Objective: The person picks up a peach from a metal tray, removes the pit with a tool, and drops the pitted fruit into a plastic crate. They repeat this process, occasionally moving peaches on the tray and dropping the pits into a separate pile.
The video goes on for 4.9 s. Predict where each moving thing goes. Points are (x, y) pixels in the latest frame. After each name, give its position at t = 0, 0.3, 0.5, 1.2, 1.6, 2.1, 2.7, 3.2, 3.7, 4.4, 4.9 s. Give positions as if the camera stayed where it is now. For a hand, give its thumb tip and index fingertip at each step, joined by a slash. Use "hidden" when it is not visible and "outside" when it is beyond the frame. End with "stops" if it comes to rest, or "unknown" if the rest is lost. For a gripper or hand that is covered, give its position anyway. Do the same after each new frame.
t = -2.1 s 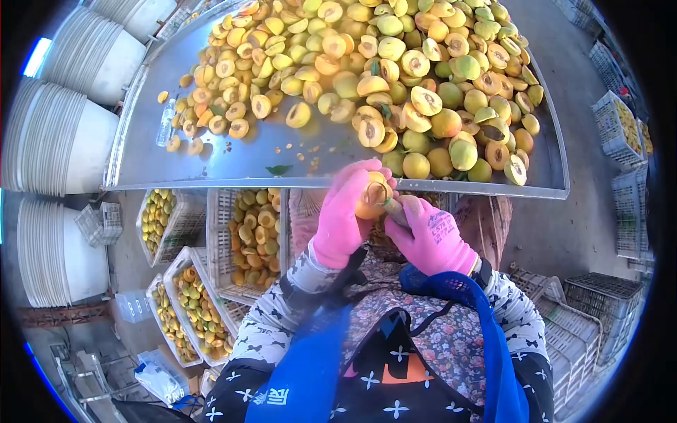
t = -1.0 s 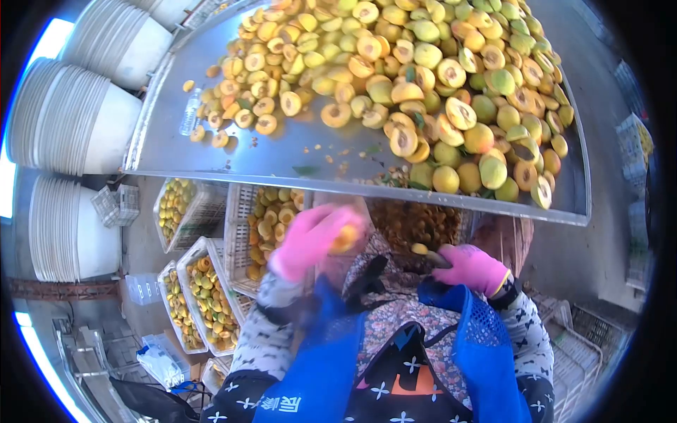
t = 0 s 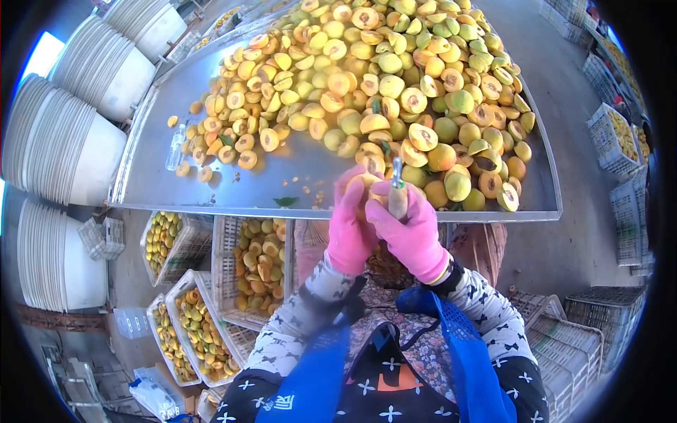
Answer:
metal pitting tool with wooden handle: (398, 190) (399, 194) (387, 222) (398, 221) (386, 229) (381, 234) (408, 197) (394, 222) (377, 231) (368, 231) (370, 238)
yellow peach half: (367, 192) (377, 205) (388, 209) (375, 213) (372, 215) (361, 201) (369, 196) (374, 211) (361, 207) stops
left hand: (364, 193)/(364, 173) (368, 196)/(375, 176) (379, 202)/(379, 184) (376, 204)/(371, 185) (378, 209)/(370, 186) (357, 186)/(366, 181) (333, 182)/(364, 159) (374, 200)/(369, 181) (372, 202)/(359, 183) (359, 199)/(360, 188) (358, 195)/(365, 191)
right hand: (373, 208)/(378, 190) (387, 212)/(395, 190) (382, 237)/(393, 226) (395, 235)/(404, 227) (383, 248)/(388, 231) (386, 242)/(392, 223) (400, 218)/(415, 196) (390, 240)/(399, 222) (369, 253)/(378, 238) (367, 255)/(374, 238) (365, 260)/(369, 245)

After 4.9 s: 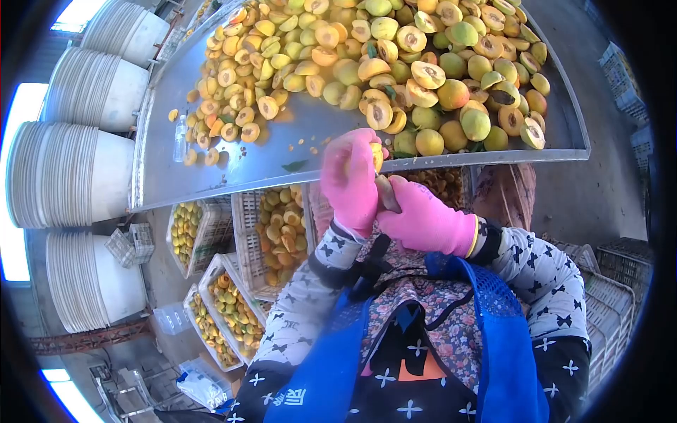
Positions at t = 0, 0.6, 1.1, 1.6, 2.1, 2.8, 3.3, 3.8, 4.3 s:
metal pitting tool with wooden handle: (384, 191) (380, 189) (378, 190) (379, 192) (376, 201) (408, 222) (426, 217) (433, 203) (439, 124)
yellow peach half: (369, 160) (368, 164) (365, 165) (364, 174) (368, 175) (306, 203) hidden hidden hidden
left hand: (359, 143)/(368, 138) (342, 141)/(359, 138) (336, 142)/(357, 141) (352, 147)/(368, 148) (352, 151)/(364, 154) (285, 181)/(311, 181) (411, 212)/(412, 201) (379, 121)/(370, 109) (392, 118)/(374, 91)
right hand: (381, 217)/(384, 200) (377, 225)/(382, 220) (377, 222)/(378, 216) (376, 220)/(379, 207) (377, 222)/(377, 209) (411, 245)/(414, 240) (428, 235)/(427, 215) (438, 216)/(438, 198) (426, 144)/(434, 135)

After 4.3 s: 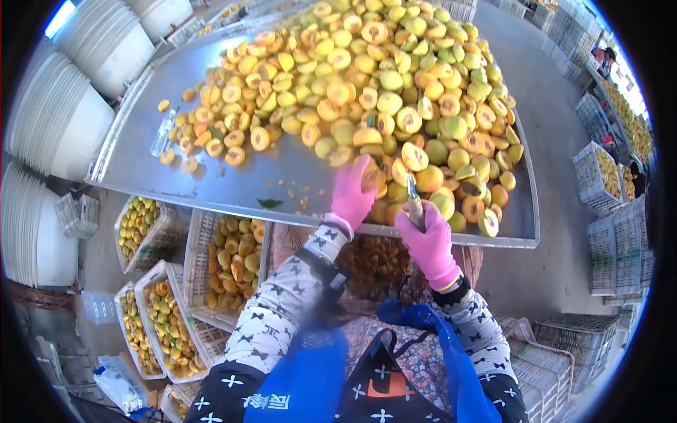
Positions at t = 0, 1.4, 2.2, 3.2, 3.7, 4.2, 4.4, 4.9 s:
metal pitting tool with wooden handle: (415, 204) (358, 252) (370, 245) (376, 276) (408, 267) (378, 229) (368, 217) (379, 232)
yellow peach half: (371, 179) (338, 192) (357, 229) (343, 246) hidden hidden hidden hidden
yellow peach half: (259, 139) (259, 139) (259, 139) (259, 139) (259, 139) (297, 147) (340, 197) (359, 217)
left hand: (373, 187)/(365, 159) (338, 177)/(343, 163) (353, 207)/(366, 193) (344, 219)/(359, 240) (248, 142)/(241, 140) (291, 145)/(292, 130) (326, 183)/(337, 166) (357, 202)/(364, 185)
right hand: (400, 218)/(407, 212) (357, 270)/(357, 248) (366, 264)/(375, 249) (373, 305)/(375, 304) (403, 280)/(408, 269) (373, 249)/(375, 224) (362, 234)/(372, 206) (376, 243)/(387, 234)

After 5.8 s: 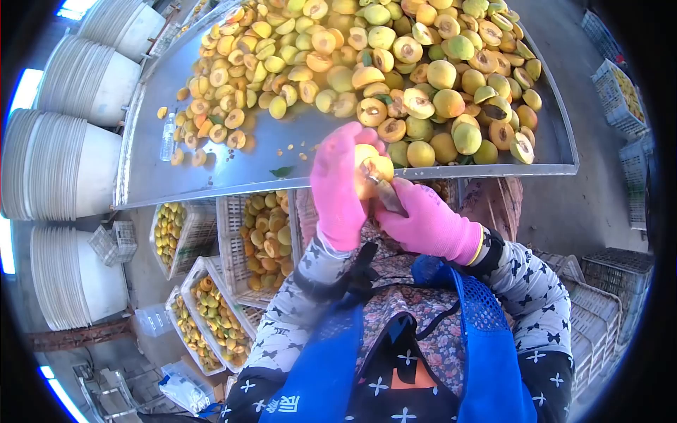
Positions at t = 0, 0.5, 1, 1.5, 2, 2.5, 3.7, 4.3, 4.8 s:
metal pitting tool with wooden handle: (385, 191) (397, 216) (416, 230) (401, 195) (416, 146) (414, 184) (394, 211) (428, 239) (462, 124)
yellow peach half: (237, 140) (237, 140) (237, 140) (273, 137) (390, 171) (379, 168) (396, 180) (286, 211) hidden
left hand: (349, 144)/(359, 131) (345, 132)/(384, 150) (221, 165)/(221, 167) (278, 138)/(278, 128) (373, 148)/(397, 135) (341, 146)/(372, 123) (367, 142)/(392, 149) (287, 199)/(286, 185) (396, 163)/(405, 162)
right hand: (381, 218)/(388, 204) (394, 251)/(389, 253) (417, 246)/(426, 231) (392, 213)/(397, 200) (400, 170)/(408, 144) (415, 205)/(423, 183) (390, 238)/(392, 221) (434, 255)/(432, 243) (451, 147)/(466, 128)

